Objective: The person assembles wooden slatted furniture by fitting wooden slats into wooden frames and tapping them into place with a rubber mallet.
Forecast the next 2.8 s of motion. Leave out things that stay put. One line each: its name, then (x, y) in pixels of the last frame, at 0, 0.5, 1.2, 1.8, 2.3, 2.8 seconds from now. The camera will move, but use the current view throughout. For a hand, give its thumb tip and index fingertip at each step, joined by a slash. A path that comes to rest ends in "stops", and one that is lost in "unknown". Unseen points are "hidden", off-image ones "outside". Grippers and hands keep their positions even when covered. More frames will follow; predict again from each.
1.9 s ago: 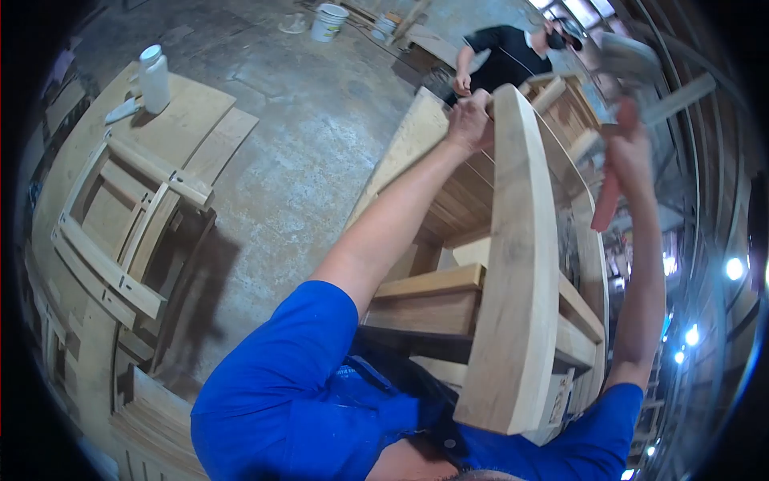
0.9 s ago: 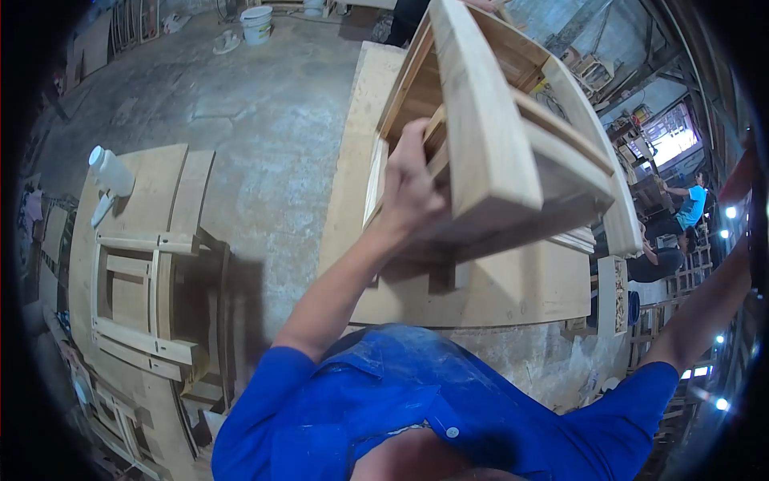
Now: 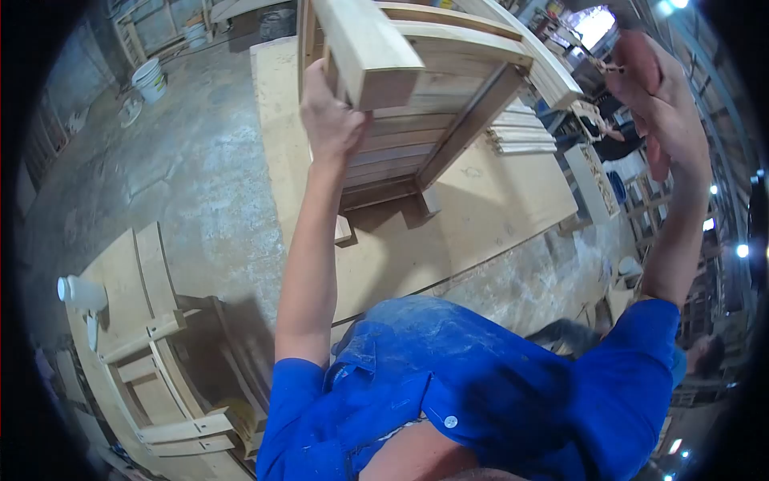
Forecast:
rubber mallet with red handle: (634, 46) (515, 186) (627, 101) (623, 54) (615, 14) (478, 45)
assembled wooden slatted chair: (408, 108) (507, 103) (503, 91) (498, 75) (489, 47) (335, 92)
left hand: (373, 87)/(331, 64) (545, 41)/(544, 22) (521, 35)/(496, 30) (519, 32)/(494, 30) (503, 112)/(501, 74) (291, 142)/(279, 143)
right hand: (623, 90)/(603, 48) (514, 197)/(523, 187) (642, 74)/(643, 79) (622, 40)/(618, 35) outside (498, 74)/(495, 67)

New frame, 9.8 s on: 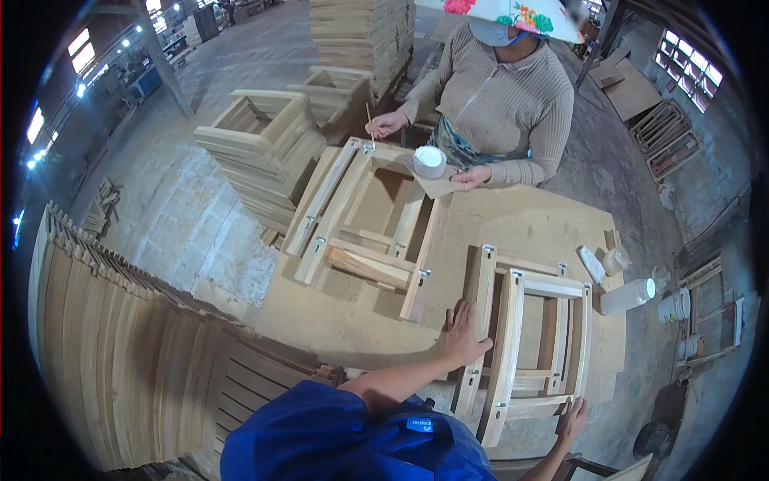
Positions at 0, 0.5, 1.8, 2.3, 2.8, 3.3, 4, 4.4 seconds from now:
left hand: (488, 339)/(471, 302) (488, 339)/(470, 301) (489, 340)/(471, 302) (483, 340)/(476, 302) (483, 335)/(477, 297) (499, 310)/(502, 273) stops
right hand: (581, 398)/(579, 400) (581, 397)/(580, 400) (578, 399)/(580, 400) (557, 418)/(580, 395) (561, 419)/(575, 398) (529, 432)/(548, 420) stops

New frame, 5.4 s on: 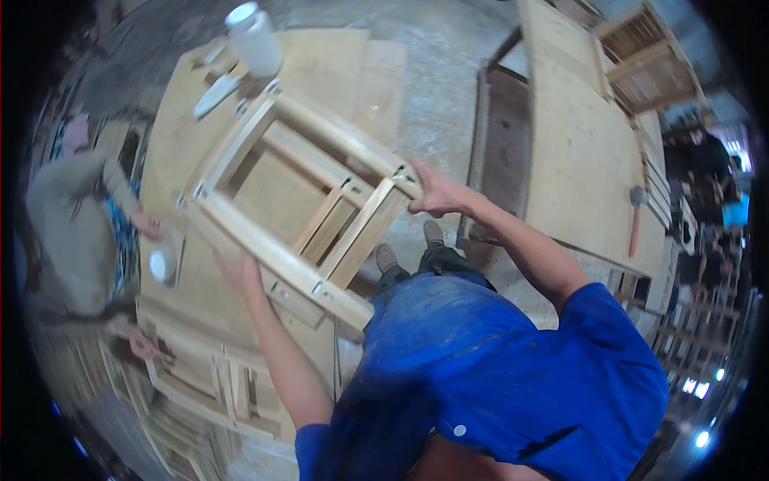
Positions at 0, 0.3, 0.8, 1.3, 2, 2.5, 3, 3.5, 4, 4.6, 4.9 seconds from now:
wooden side frame: (300, 198) (320, 198) (436, 214) (609, 194) (619, 198) (628, 195) stops
wooden side frame: (274, 207) (276, 207) (281, 203) (473, 175) (570, 167) stops
slatted wooden seat panel: (386, 441) (386, 441) (386, 441) (386, 441) (386, 441) (386, 441) (402, 430) (431, 437) (536, 419) (691, 141) (661, 100)
left hand: (249, 246)/(214, 251) (244, 245)/(214, 251) (254, 248)/(217, 245) (439, 216)/(391, 188) (564, 166)/(547, 134) (529, 300)/(509, 308) (487, 429)/(469, 447) (513, 437)/(508, 447) (624, 430)/(619, 453) (697, 99)/(684, 70) (661, 64)/(650, 48)
right hand: (411, 211)/(403, 167) (418, 219)/(404, 173) (501, 264)/(492, 212) (624, 251)/(626, 229) (635, 248)/(641, 232) (611, 214)/(607, 192) (562, 312)/(547, 302) (565, 343)/(550, 337) (654, 322)/(647, 305) (715, 164)/(704, 162) (688, 126)/(675, 127)

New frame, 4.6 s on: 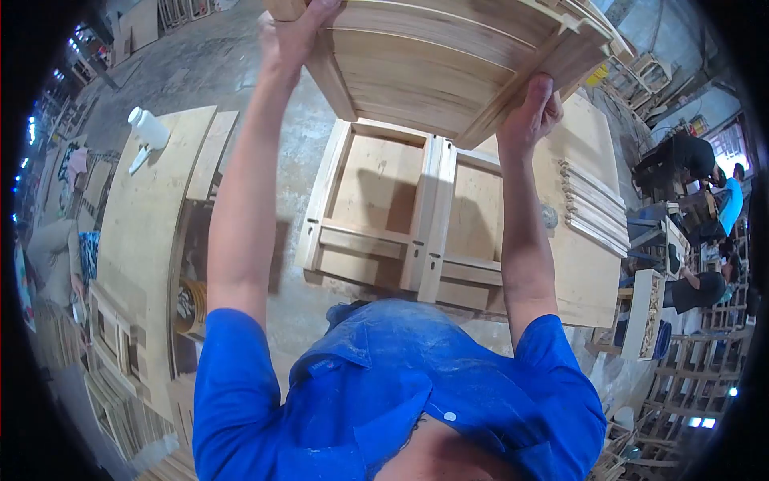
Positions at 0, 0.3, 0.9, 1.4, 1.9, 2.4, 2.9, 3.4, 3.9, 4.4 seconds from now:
rubber mallet with red handle: (549, 219) (549, 219) (549, 219) (544, 221) (559, 84) (551, 89) (490, 219) (480, 215) stops
slatted wooden seat panel: (433, 66) (403, 45) (397, 64) (396, 61) (401, 37) (399, 65) (385, 78) stops
curved wooden slat: hidden hidden hidden hidden hidden hidden hidden (605, 236) (586, 270) (597, 201)
curved wooden slat: hidden hidden hidden hidden hidden hidden hidden (605, 242) (591, 279) (603, 308)
left hand: (324, 0)/outside (346, 6)/(338, 1) (359, 0)/(354, 4) outside outside/(350, 1) (365, 7)/(352, 9) (342, 67)/(320, 52) (408, 208)/(380, 177) (565, 266)/(556, 270) (543, 260)/(539, 249)
right hand: (543, 75)/(523, 91) (498, 57)/(485, 76) (488, 50)/(479, 57) (539, 233)/(547, 242) (557, 134)/(576, 124) (482, 38)/(491, 38) (490, 234)/(497, 243) (573, 213)/(580, 230) (559, 292)/(555, 293) (607, 351)/(605, 352)

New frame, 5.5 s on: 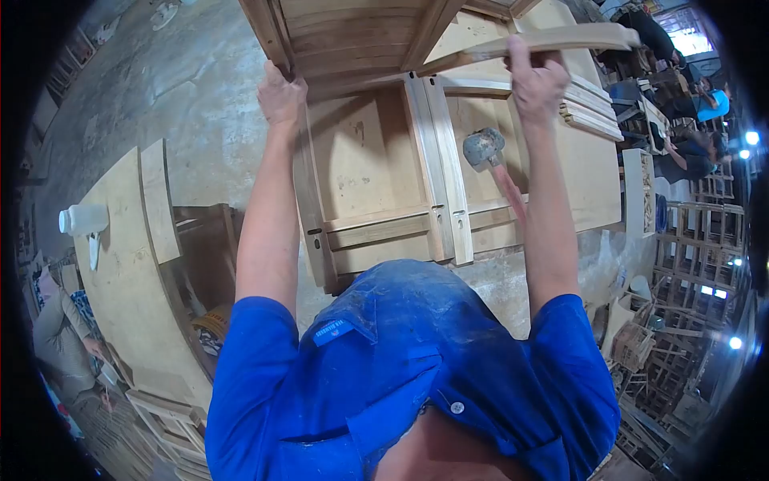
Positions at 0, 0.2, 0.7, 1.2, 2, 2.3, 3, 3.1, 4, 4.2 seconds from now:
curved wooden slat: (517, 46) (485, 30) (452, 11) hidden hidden hidden hidden hidden hidden hidden
slatted wooden backrest panel: hidden hidden hidden hidden outside outside outside outside (468, 298) (425, 232)
left hand: (296, 72)/(278, 67) (296, 71)/(280, 69) (294, 73)/(281, 69) (265, 258)/(252, 259) outside outside outside outside (279, 465)/(209, 479) (264, 284)/(236, 246)
right hand: (514, 42)/(522, 45) (483, 20)/(492, 22) outside (446, 202)/(443, 196) (393, 406)/(386, 400) (410, 442)/(406, 434) (431, 440)/(421, 433) (435, 421)/(428, 412) (562, 300)/(541, 279) (537, 224)/(521, 215)

